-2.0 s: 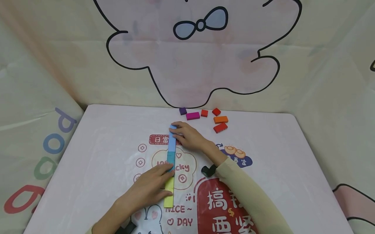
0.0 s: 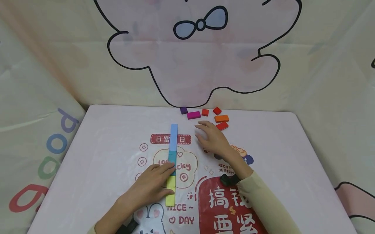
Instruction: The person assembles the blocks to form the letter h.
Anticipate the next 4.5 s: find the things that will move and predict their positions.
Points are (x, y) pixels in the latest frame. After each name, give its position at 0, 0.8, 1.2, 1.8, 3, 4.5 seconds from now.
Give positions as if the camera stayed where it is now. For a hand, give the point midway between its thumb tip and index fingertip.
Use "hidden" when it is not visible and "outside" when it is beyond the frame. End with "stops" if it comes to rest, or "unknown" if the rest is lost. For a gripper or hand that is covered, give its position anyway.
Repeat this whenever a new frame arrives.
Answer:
red rectangular block: (222, 126) (221, 127) (221, 127) (220, 130) (207, 166) (212, 195)
right hand: (197, 131) (221, 129) (222, 129) (221, 130) (208, 171) (212, 200)

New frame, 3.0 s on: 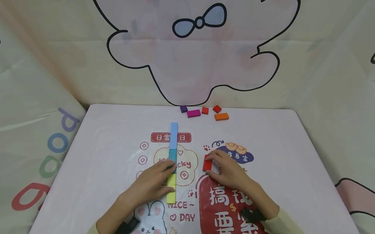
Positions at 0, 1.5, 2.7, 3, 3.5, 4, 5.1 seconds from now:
red rectangular block: (207, 164) (212, 192) stops
right hand: (208, 169) (212, 198) (214, 199) (214, 199) (214, 198) (214, 197) (215, 168)

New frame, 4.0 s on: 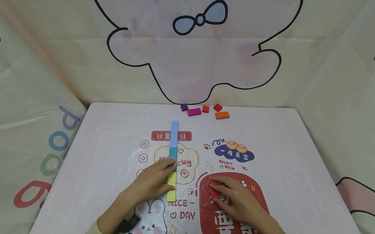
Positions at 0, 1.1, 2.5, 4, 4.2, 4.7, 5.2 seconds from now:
right hand: (214, 196) (215, 167) (202, 131) (191, 116) stops

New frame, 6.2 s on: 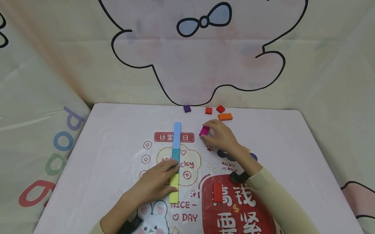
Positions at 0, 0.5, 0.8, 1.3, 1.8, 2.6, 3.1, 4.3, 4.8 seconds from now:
magenta rectangular block: (204, 131) (208, 145) (210, 153) (213, 163) (216, 168) (217, 172) stops
right hand: (205, 132) (209, 147) (211, 156) (215, 167) (217, 173) (219, 177) (218, 183) (218, 191) (218, 190)

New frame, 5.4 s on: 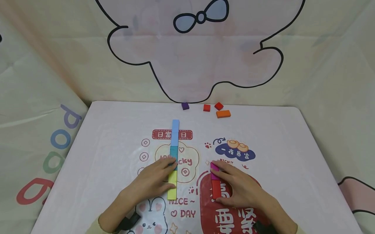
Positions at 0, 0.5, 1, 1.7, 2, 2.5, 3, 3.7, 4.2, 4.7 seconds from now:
right hand: (216, 186) (216, 187) (216, 186) (216, 186) (215, 184) (215, 182) (215, 180) (212, 163) (212, 149) (210, 135)

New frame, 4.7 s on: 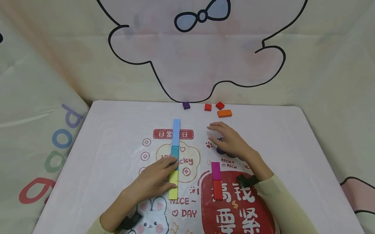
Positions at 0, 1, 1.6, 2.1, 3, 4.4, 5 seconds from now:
small red square block: (208, 107) (208, 107) (207, 110) (207, 112) (209, 116) (210, 135) (213, 145)
right hand: (212, 135) (206, 115) (206, 111) (207, 113) (209, 117) (211, 137) (214, 147)

